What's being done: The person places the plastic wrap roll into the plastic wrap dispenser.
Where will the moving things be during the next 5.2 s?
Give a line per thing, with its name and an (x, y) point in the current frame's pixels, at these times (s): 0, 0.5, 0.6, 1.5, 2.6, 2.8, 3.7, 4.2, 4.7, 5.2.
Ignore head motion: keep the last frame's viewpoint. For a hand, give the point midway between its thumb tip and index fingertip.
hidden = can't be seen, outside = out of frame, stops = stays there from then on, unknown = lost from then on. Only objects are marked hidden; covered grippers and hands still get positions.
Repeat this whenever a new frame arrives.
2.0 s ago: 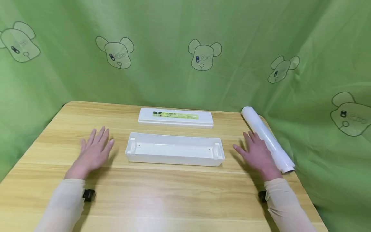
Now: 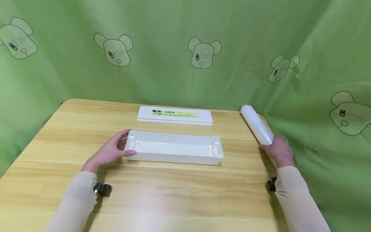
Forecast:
plastic wrap roll: (265, 137) (265, 137) (265, 137) (254, 133) (240, 124) (237, 124) (225, 126) (215, 128) (209, 128) (205, 131)
right hand: (274, 144) (275, 143) (275, 143) (269, 141) (260, 135) (259, 135) (247, 136) (239, 135) (233, 135) (231, 137)

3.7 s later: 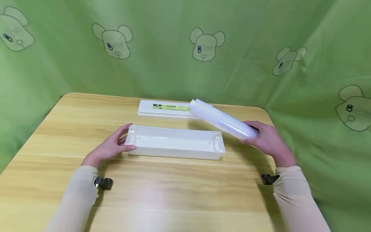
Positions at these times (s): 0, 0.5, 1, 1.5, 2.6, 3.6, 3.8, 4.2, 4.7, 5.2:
plastic wrap roll: (227, 121) (217, 124) (210, 123) (206, 126) (201, 132) (190, 133) (188, 134) (184, 135) (180, 138) (176, 138)
right hand: (250, 132) (241, 131) (236, 131) (233, 132) (228, 136) (217, 136) (216, 137) (212, 138) (208, 139) (203, 139)

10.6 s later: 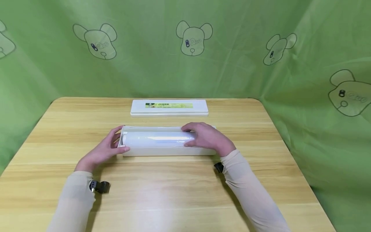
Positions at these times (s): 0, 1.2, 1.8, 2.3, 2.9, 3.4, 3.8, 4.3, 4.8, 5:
right hand: (192, 137) (210, 111) (209, 106) (208, 108) (207, 108) (208, 108) (209, 109) (212, 111) stops

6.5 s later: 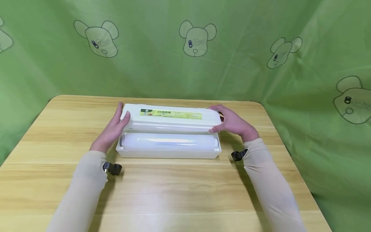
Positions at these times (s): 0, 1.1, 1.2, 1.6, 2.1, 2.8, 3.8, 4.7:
white dispenser lid with green label: (171, 117) (170, 120) (170, 121) (171, 126) (170, 129) (170, 134) stops
left hand: (135, 107) (137, 117) (137, 117) (137, 122) (138, 128) (137, 133) stops
right hand: (218, 119) (221, 123) (221, 123) (222, 127) (221, 130) (221, 136) stops

